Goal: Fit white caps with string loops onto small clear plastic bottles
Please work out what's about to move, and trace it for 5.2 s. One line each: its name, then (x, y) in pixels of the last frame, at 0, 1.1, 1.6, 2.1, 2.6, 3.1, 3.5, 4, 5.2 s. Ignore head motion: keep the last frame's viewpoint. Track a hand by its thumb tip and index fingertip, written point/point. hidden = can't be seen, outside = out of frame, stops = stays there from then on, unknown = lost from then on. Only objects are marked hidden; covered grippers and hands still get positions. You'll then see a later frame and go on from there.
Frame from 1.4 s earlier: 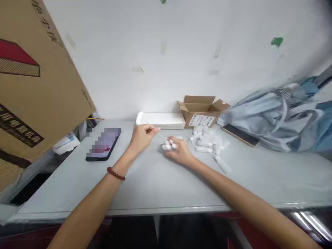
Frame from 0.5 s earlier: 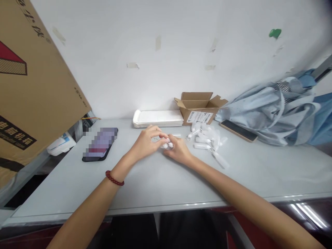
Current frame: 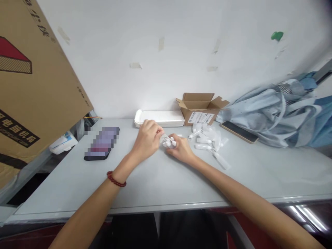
left hand: (164, 134)/(164, 138) (166, 143)/(163, 148) (167, 143)/(167, 144) (167, 143)/(162, 148) (167, 145)/(166, 146) (155, 133)/(156, 135) (171, 142)/(168, 144) (167, 141)/(161, 148) (167, 141)/(162, 150)

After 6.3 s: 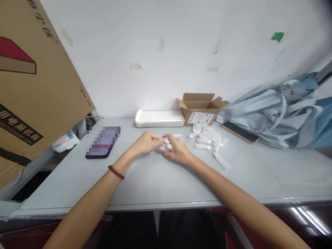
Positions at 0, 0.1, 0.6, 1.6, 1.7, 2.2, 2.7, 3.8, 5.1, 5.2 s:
left hand: (165, 142)/(161, 148) (163, 142)/(161, 146) (164, 140)/(161, 144) (162, 138)/(158, 144) (159, 133)/(156, 140) (168, 142)/(166, 140) (165, 142)/(164, 147) (167, 140)/(163, 146) (167, 140)/(163, 144) (167, 142)/(165, 143)
right hand: (165, 152)/(163, 139) (165, 151)/(164, 141) (165, 150)/(166, 144) (169, 145)/(168, 141) (170, 144)/(170, 140) (168, 147)/(166, 140) (167, 150)/(166, 143) stops

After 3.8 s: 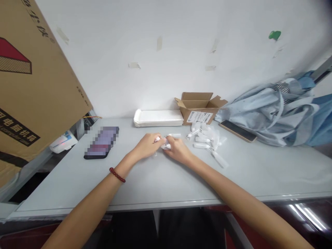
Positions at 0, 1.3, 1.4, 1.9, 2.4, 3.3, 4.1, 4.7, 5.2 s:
bunch of small clear plastic bottles: (167, 145) (166, 145) (167, 145) (167, 143) (168, 142) (170, 142) (171, 142) (172, 139) (175, 133)
handful of white caps: (157, 139) (154, 138) (155, 140) (144, 135) (150, 147) hidden hidden (154, 142) (143, 133)
left hand: (166, 140)/(162, 146) (165, 140)/(162, 144) (166, 142)/(163, 143) (153, 126)/(152, 132) (168, 137)/(166, 139) (169, 144)/(165, 154) (171, 146)/(166, 153) (161, 137)/(158, 143) (143, 122)/(146, 125)
right hand: (167, 148)/(166, 144) (167, 149)/(166, 143) (167, 149)/(166, 143) (167, 147)/(167, 141) (167, 147)/(168, 142) (170, 148)/(170, 143) (171, 147)/(170, 142) (172, 143)/(173, 139) (173, 136)/(177, 134)

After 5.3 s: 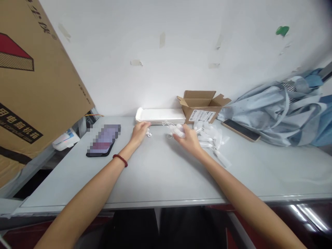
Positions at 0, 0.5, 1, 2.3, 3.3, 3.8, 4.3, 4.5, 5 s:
bunch of small clear plastic bottles: (177, 131) (183, 126) (185, 125) (170, 146) (170, 142) (166, 146) (169, 143) (174, 137) (183, 131)
bunch of white string loops: hidden hidden hidden (160, 140) (152, 140) (150, 144) (147, 148) (147, 149) (149, 156)
left hand: (150, 125)/(152, 126) (155, 129)/(155, 130) (172, 142)/(179, 139) (161, 130)/(160, 125) (149, 114)/(150, 122) (148, 114)/(149, 122) (151, 114)/(151, 123) (151, 115)/(152, 123) (157, 144)/(160, 139)
right hand: (175, 134)/(179, 132) (176, 131)/(180, 130) (178, 132)/(180, 130) (170, 153)/(172, 153) (168, 150)/(171, 147) (164, 154)/(168, 151) (167, 150)/(172, 147) (172, 144)/(176, 142) (179, 137)/(182, 135)

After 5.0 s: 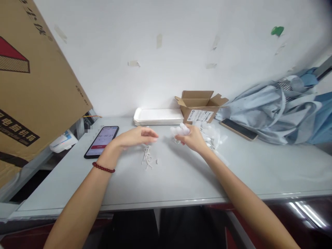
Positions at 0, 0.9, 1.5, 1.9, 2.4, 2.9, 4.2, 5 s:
bunch of small clear plastic bottles: (181, 131) (195, 123) (195, 123) (194, 123) (194, 123) (194, 123) (187, 127) (187, 127)
bunch of white string loops: (147, 157) (159, 132) (159, 130) (159, 130) (165, 130) (163, 128) stops
left hand: (155, 144)/(158, 140) (157, 127)/(159, 123) (149, 136)/(147, 131) (149, 131)/(148, 127) (166, 132)/(167, 128) (153, 130)/(155, 130) (154, 132)/(157, 128) (159, 135)/(161, 131)
right hand: (177, 137)/(180, 135) (193, 127)/(196, 127) (192, 128)/(195, 127) (192, 128)/(196, 127) (192, 128)/(195, 127) (192, 128)/(195, 127) (188, 131)/(185, 123) (223, 161)/(225, 161)

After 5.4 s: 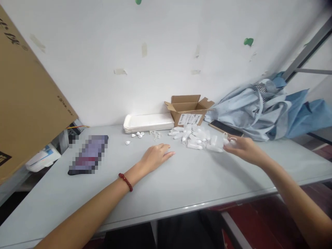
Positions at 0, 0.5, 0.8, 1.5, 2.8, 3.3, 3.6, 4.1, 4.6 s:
small clear bottle with white cap: (228, 143) (235, 140) (220, 150) (211, 143) hidden hidden hidden hidden hidden
bunch of clear bottles with white caps and loops: (195, 142) (195, 142) (193, 139) (182, 139) (156, 140) (160, 146) (162, 146) (162, 151) (164, 144)
left hand: (173, 153)/(170, 150) (188, 144)/(186, 141) (195, 147)/(198, 146) (186, 144)/(186, 147) (158, 145)/(159, 144) (163, 150)/(161, 142) (165, 151)/(162, 142) (172, 161)/(161, 137) (160, 147)/(157, 151)
right hand: (225, 146)/(226, 144) (225, 142)/(234, 149) (217, 156)/(222, 157) (205, 147)/(208, 146) (161, 142)/(167, 142) (155, 164)/(159, 143) (156, 160)/(162, 144) (157, 160)/(158, 149) (160, 152)/(162, 148)

